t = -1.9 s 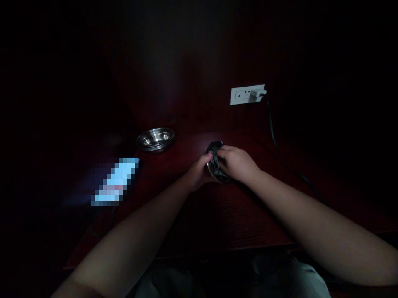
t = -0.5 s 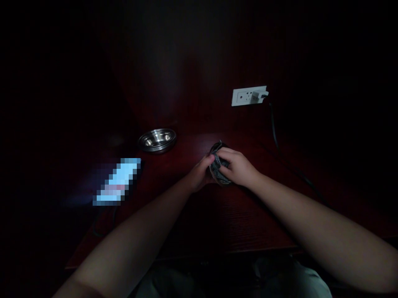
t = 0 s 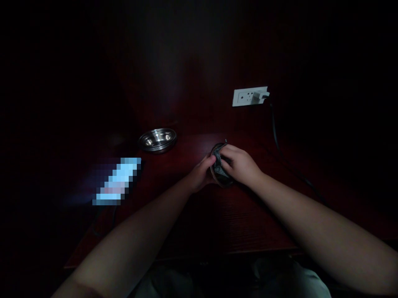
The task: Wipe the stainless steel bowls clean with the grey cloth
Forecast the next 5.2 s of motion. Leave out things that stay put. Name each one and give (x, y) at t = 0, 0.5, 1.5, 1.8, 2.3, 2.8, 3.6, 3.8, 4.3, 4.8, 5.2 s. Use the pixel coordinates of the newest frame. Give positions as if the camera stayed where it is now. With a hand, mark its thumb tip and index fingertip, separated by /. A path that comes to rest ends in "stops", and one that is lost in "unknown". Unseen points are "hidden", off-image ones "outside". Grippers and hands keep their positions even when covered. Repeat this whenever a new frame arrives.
left hand: (215, 156)/(222, 154) (214, 155)/(223, 156) (213, 155)/(223, 156) (214, 155)/(223, 156) (213, 155)/(223, 157) (213, 155)/(223, 156) (213, 154)/(223, 157) (213, 155)/(223, 156) (213, 155)/(223, 154) (211, 154)/(224, 162) (212, 154)/(225, 161)
right hand: (220, 160)/(216, 160) (221, 164)/(219, 164) (222, 168)/(221, 167) (222, 167)/(221, 166) (222, 167)/(221, 167) (222, 163)/(221, 163) (221, 170)/(221, 170) (221, 171)/(220, 172) (226, 159)/(222, 159) (221, 169)/(216, 167) (222, 175)/(220, 176)

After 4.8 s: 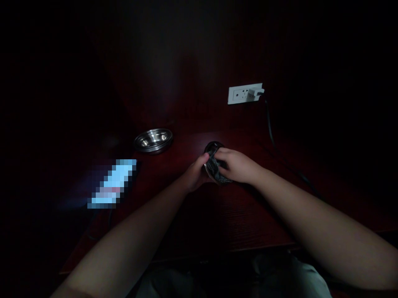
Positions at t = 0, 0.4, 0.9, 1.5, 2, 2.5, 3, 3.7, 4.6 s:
left hand: (207, 153)/(221, 160) (208, 153)/(222, 159) (209, 153)/(220, 156) (208, 153)/(221, 160) (208, 155)/(219, 156) (208, 154)/(220, 156) (208, 154)/(220, 155) (208, 154)/(220, 155) (211, 155)/(218, 152)
right hand: (218, 168)/(213, 166) (218, 174)/(217, 175) (215, 159)/(212, 162) (216, 165)/(214, 166) (218, 174)/(217, 175) (218, 174)/(216, 174) (218, 174)/(217, 174) (217, 173)/(218, 174) (219, 161)/(219, 162)

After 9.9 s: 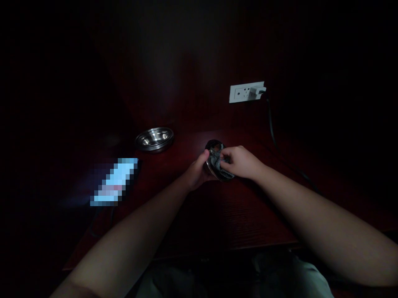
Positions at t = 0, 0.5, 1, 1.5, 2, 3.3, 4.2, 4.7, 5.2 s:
grey cloth: (217, 163) (217, 163) (217, 164) (217, 165) (219, 169) (221, 171) (221, 171) (220, 174) (219, 159)
left hand: (207, 149)/(222, 157) (206, 149)/(223, 157) (206, 150)/(223, 156) (207, 149)/(220, 154) (210, 152)/(217, 152) (211, 153)/(218, 151) (211, 153)/(218, 151) (212, 155)/(217, 152) (213, 155)/(218, 148)
right hand: (221, 162)/(221, 164) (220, 163)/(220, 164) (221, 163)/(220, 165) (220, 164)/(218, 166) (220, 169)/(217, 171) (221, 171)/(219, 171) (221, 171)/(218, 171) (224, 176)/(220, 178) (219, 160)/(216, 161)

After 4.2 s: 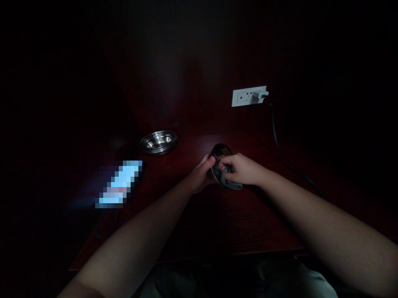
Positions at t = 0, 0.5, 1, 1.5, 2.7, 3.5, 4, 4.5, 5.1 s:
grey cloth: (224, 174) (223, 178) (222, 162) (221, 162) (221, 173) (221, 164) (223, 159) (222, 163) (221, 166)
right hand: (224, 174)/(221, 174) (227, 180)/(223, 181) (222, 163)/(219, 165) (224, 158)/(221, 157) (223, 175)/(225, 174) (223, 167)/(220, 166) (226, 159)/(222, 157) (225, 159)/(225, 161) (224, 165)/(224, 166)

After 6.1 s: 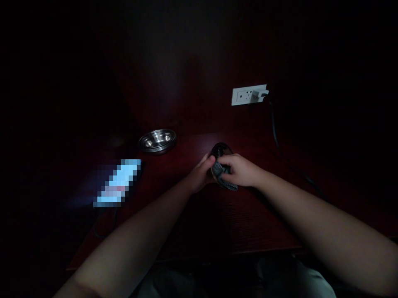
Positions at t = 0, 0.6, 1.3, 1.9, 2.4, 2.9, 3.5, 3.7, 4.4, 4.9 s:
grey cloth: (220, 173) (220, 173) (221, 166) (221, 160) (220, 172) (220, 173) (221, 165) (221, 161) (219, 171) (219, 173)
right hand: (222, 174)/(223, 175) (221, 174)/(221, 175) (224, 166)/(224, 166) (223, 161)/(221, 162) (222, 174)/(221, 175) (222, 173)/(223, 174) (223, 162)/(224, 164) (223, 159)/(224, 161) (222, 171)/(220, 173) (222, 173)/(221, 175)

